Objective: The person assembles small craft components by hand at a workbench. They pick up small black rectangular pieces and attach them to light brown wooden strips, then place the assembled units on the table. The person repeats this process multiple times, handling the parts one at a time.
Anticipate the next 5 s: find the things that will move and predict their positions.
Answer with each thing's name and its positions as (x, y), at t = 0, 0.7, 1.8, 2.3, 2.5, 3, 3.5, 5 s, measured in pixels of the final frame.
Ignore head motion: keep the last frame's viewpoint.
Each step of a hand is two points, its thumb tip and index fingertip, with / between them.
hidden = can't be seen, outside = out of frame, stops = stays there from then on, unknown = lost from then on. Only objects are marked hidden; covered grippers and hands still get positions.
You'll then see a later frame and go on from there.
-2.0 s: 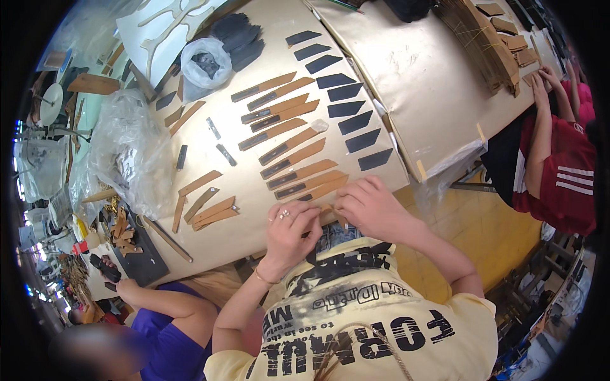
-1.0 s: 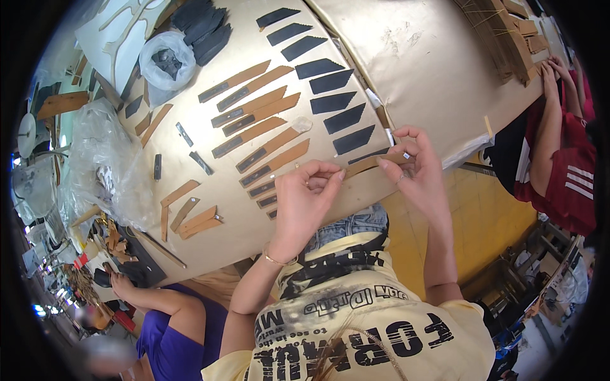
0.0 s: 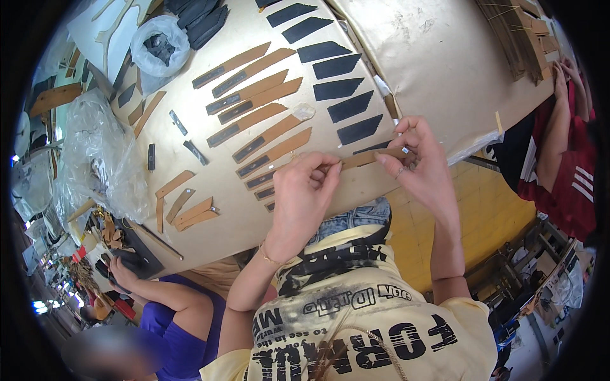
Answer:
light brown strip: (363, 158) (363, 158) (371, 156) (365, 156) (378, 155) (356, 215) (386, 190) (237, 227)
light brown strip with black piece: (288, 206) (288, 206) (288, 206) (288, 206) (288, 206) (288, 206) (288, 206) (290, 192)
left hand: (337, 167)/(334, 164) (339, 167)/(336, 162) (342, 175)/(354, 161) (347, 173)/(367, 144) (352, 164)/(373, 140) (350, 158)/(370, 137) (333, 135)/(370, 112) (298, 221)/(291, 196)
right hand: (383, 155)/(396, 131) (381, 157)/(399, 129) (399, 149)/(418, 123) (389, 168)/(389, 153) (390, 182)/(383, 170) (354, 242)/(363, 242) (402, 194)/(431, 174) (311, 206)/(309, 198)

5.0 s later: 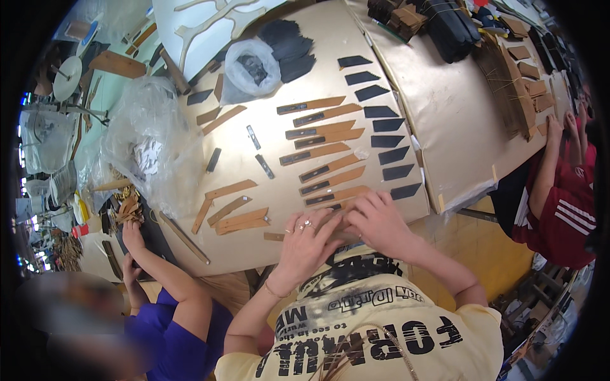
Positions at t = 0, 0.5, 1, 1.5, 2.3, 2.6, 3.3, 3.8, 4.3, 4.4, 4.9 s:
light brown strip with black piece: (340, 211) (344, 109) (356, 74) (351, 70) (344, 66) (343, 64) (345, 63) (344, 66) (341, 65) (341, 65) (371, 9)
left hand: (337, 239)/(339, 216) (345, 109)/(351, 107) (337, 82)/(346, 82) (333, 74)/(332, 75) (327, 74)/(327, 72) (321, 72)/(325, 66) (335, 71)/(332, 74) (334, 72)/(330, 77) (328, 72)/(326, 75) (329, 73)/(327, 74) (343, 80)/(345, 71)
right hand: (351, 227)/(351, 220) (385, 131)/(383, 77) (376, 84)/(377, 48) (369, 72)/(370, 69) (365, 66)/(366, 67) (362, 69)/(369, 69) (363, 69)/(367, 68) (360, 70)/(364, 69) (355, 67)/(358, 70) (355, 67)/(358, 69) (390, 27)/(391, 26)

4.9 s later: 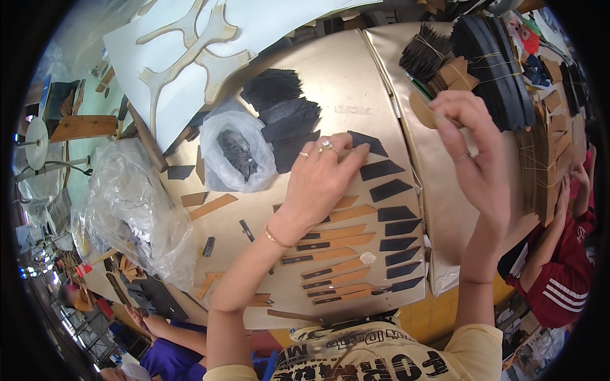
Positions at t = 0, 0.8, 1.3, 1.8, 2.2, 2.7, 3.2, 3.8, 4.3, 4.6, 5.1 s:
light brown strip with black piece: (425, 111) (399, 227) (364, 207) (350, 174) (343, 158) (347, 155) (346, 154) (346, 153) (357, 151) stops
left hand: (355, 163)/(360, 152) (355, 156)/(356, 137) (351, 205)/(360, 199) (337, 177)/(336, 174) (324, 163)/(318, 159) (330, 159)/(325, 155) (329, 160)/(323, 156) (330, 169)/(342, 152) (326, 171)/(338, 157) stops
right hand: (438, 120)/(439, 116) (415, 236)/(412, 223) (387, 204)/(387, 196) (370, 172)/(373, 169) (358, 158)/(367, 158) (363, 153)/(367, 153) (361, 152)/(366, 153) (359, 154)/(364, 150) (389, 139)/(387, 128) (390, 140)/(392, 121) (392, 138)/(401, 120)

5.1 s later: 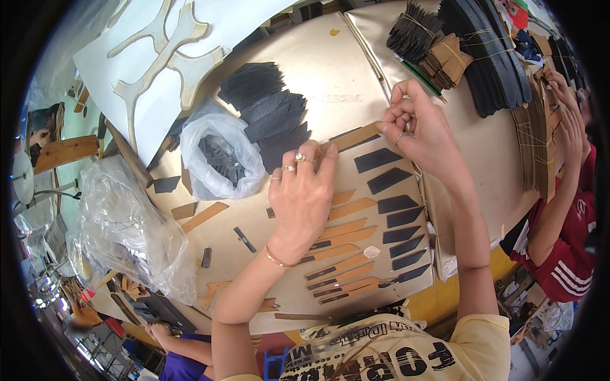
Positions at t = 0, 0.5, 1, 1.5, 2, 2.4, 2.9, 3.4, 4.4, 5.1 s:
light brown strip with black piece: (335, 198) (335, 198) (335, 198) (335, 198) (319, 192) (327, 218) (373, 190) (367, 165) (364, 163) (364, 160)
left hand: (320, 164)/(328, 149) (320, 163)/(329, 147) (323, 167)/(328, 148) (282, 171)/(287, 148) (289, 210)/(281, 190) (312, 233)/(312, 230) (360, 197)/(358, 187) (345, 175)/(338, 165) (341, 173)/(335, 166) (341, 171)/(333, 167)
right hand: (385, 124)/(393, 105) (386, 127)/(401, 107) (389, 134)/(386, 114) (396, 141)/(375, 118) (330, 191)/(329, 181) (350, 228)/(348, 227) (395, 197)/(394, 177) (391, 163)/(396, 146) (388, 159)/(400, 150) (388, 156)/(403, 148)

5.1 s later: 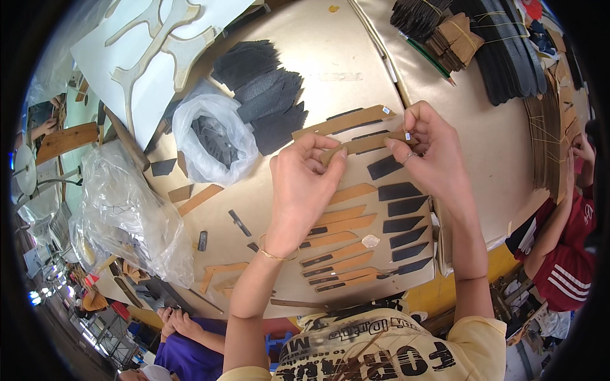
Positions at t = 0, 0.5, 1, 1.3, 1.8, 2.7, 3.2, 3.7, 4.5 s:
left hand: (341, 154)/(333, 150) (343, 167)/(342, 150) (345, 178)/(355, 159) (349, 180)/(352, 158) (349, 178)/(358, 158) (347, 174)/(353, 157) (349, 175)/(350, 149) (350, 169)/(353, 148) (374, 155)/(366, 121)
right hand: (391, 140)/(407, 132) (391, 143)/(407, 133) (390, 141)/(407, 133) (387, 163)/(397, 156) (394, 141)/(414, 141) (391, 143)/(409, 141) (396, 140)/(411, 131) (401, 138)/(417, 127) (385, 110)/(393, 109)

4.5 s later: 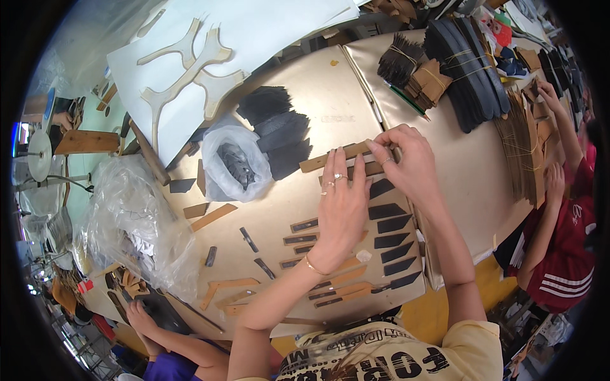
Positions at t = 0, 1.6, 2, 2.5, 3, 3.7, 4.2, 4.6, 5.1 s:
light brown strip with black piece: (317, 223) (317, 223) (317, 223) (317, 223) (317, 223) (322, 229) (320, 233) (357, 288) (386, 294)
right hand: (373, 145)/(380, 144) (374, 143)/(381, 144) (375, 143)/(381, 144) (382, 155)/(369, 146) (327, 156)/(323, 140) (344, 201)/(348, 190) (336, 214)/(338, 209) (372, 276)/(375, 265) (412, 297)/(429, 233)

